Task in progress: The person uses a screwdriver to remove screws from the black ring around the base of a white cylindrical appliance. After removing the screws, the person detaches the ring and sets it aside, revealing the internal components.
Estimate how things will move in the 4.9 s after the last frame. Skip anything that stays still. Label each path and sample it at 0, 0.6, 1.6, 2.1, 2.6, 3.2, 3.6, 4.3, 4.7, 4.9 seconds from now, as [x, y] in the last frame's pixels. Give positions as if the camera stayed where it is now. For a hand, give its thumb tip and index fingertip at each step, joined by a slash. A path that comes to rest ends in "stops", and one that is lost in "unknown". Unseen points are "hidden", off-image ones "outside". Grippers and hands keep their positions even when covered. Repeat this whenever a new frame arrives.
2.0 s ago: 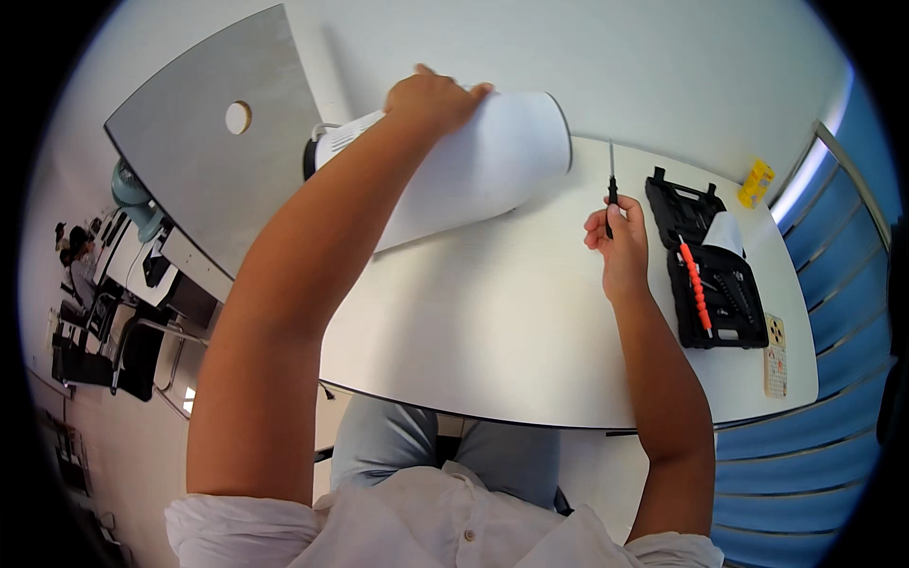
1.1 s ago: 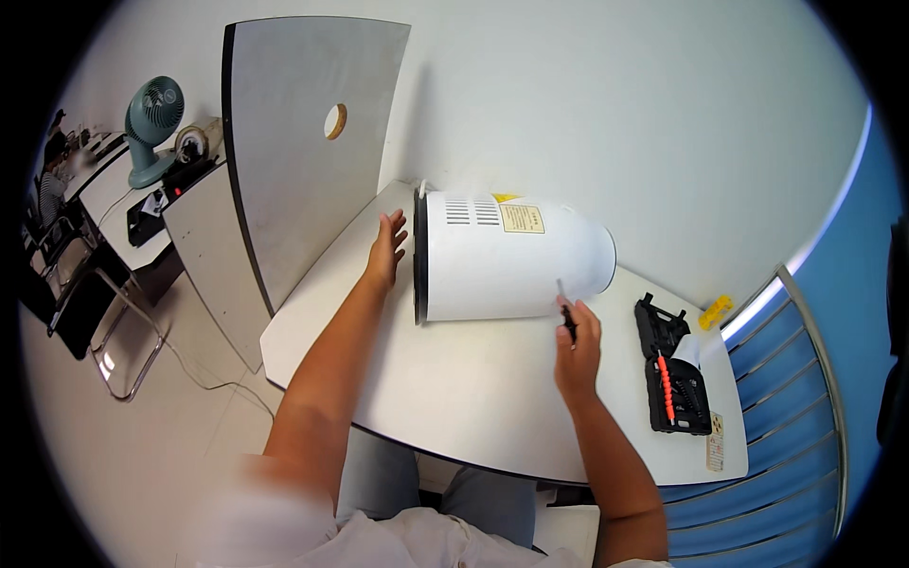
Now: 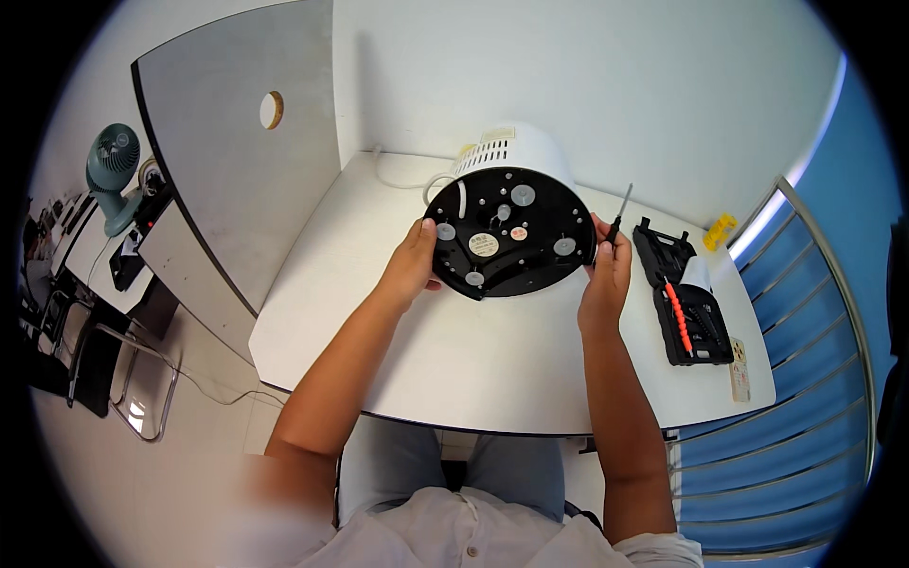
white cylindrical appliance with black base: [508, 206] [511, 217] [512, 216] [510, 219] [470, 233] [470, 225] [470, 224] [466, 213] stops
black-handled screwdriver: [618, 219] [618, 236] [615, 249] [631, 237] [535, 282] [548, 255] [581, 268] [565, 298] stops
left hand: [428, 214]/[439, 223] [449, 240]/[441, 254] [435, 228]/[442, 213] [439, 237]/[440, 233] unknown
right hand: [605, 240]/[598, 218] [615, 248]/[604, 225] [610, 259]/[603, 244] [623, 252]/[615, 229] [536, 286]/[530, 261] [551, 263]/[544, 249] [586, 279]/[588, 277] [541, 297]/[584, 227] [511, 342]/[490, 301] [498, 387]/[474, 337]

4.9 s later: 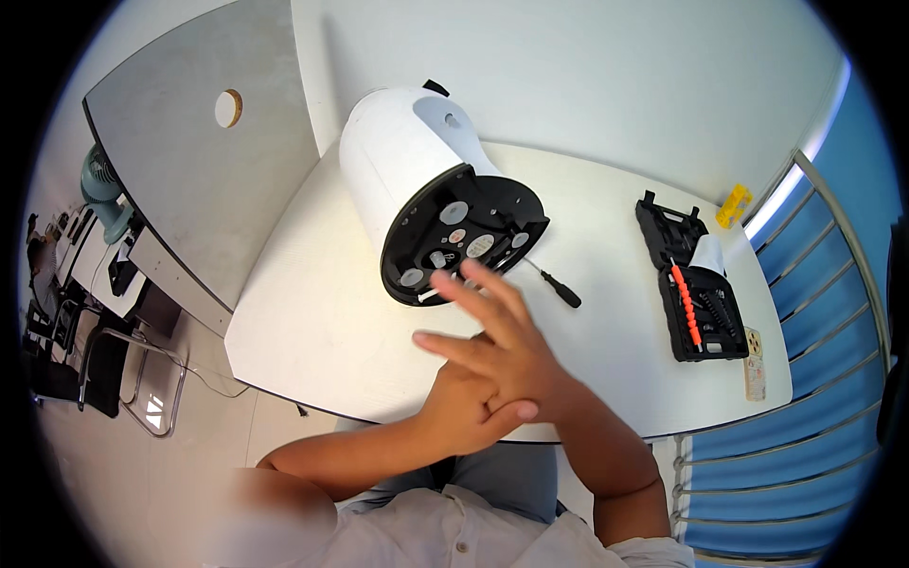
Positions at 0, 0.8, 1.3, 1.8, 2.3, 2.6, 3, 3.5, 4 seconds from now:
left hand: [533, 414]/[517, 388] [520, 525]/[516, 393] [435, 470]/[369, 325] [429, 418]/[414, 322] [484, 452]/[515, 409] [481, 449]/[513, 427] [473, 480]/[504, 447] [472, 559]/[509, 475] [459, 522]/[480, 482]
right hand: [456, 393]/[422, 337] [513, 452]/[504, 376] [545, 432]/[539, 429] [439, 449]/[454, 443] [453, 445]/[441, 470] [466, 450]/[450, 476] [506, 467]/[464, 467] [439, 506]/[410, 458] [510, 483]/[480, 440]

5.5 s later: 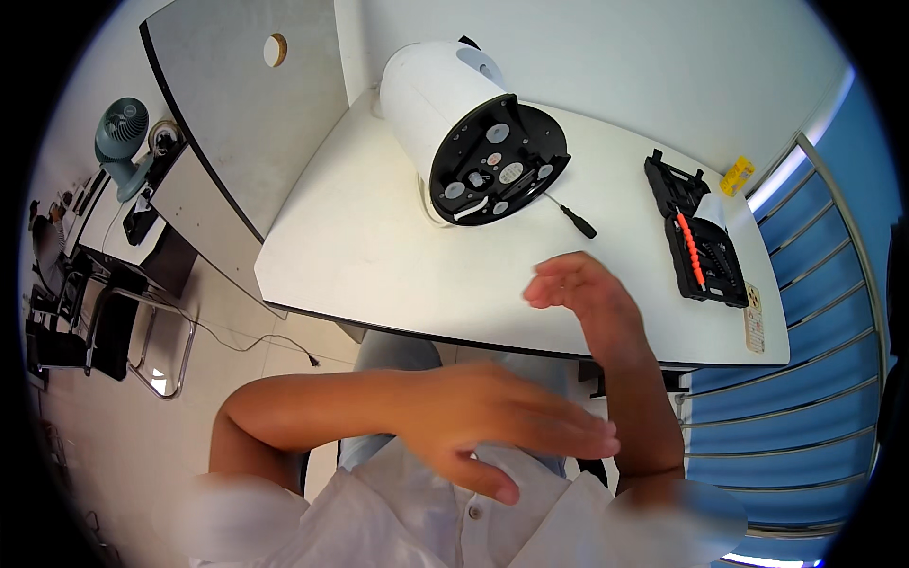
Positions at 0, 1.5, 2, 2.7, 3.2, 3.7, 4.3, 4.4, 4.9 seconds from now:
left hand: [518, 495]/[592, 442] [467, 304]/[508, 258] [530, 400]/[530, 407] [532, 373]/[564, 373] [517, 371]/[541, 372] [501, 386]/[500, 340] [472, 427]/[473, 420] [472, 418]/[473, 415] [459, 404]/[458, 403]
right hand: [605, 284]/[524, 292] [537, 343]/[501, 373] [440, 454]/[431, 443] [510, 454]/[479, 456] [480, 458]/[463, 447] [495, 397]/[497, 370] [459, 430]/[444, 414] [461, 424]/[447, 406] [434, 444]/[427, 399]

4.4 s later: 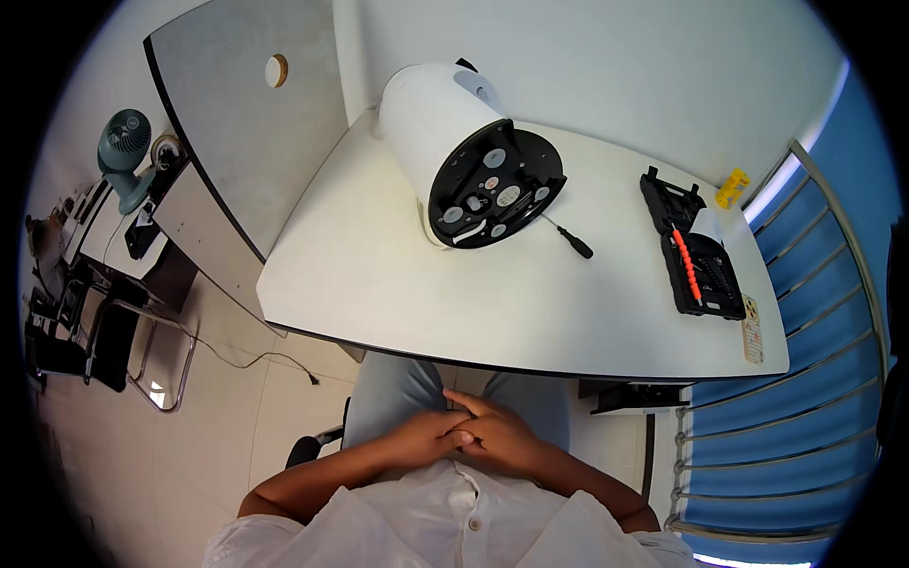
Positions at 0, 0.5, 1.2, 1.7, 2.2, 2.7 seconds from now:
left hand: [473, 436]/[473, 433] [459, 422]/[459, 421] [460, 436]/[460, 430] [466, 428]/[467, 420] [463, 425]/[460, 419] [462, 435]/[459, 431]
right hand: [462, 442]/[447, 424] [435, 461]/[428, 417] [444, 458]/[438, 439] [435, 452]/[427, 438] [430, 445]/[425, 420] [442, 459]/[428, 459]

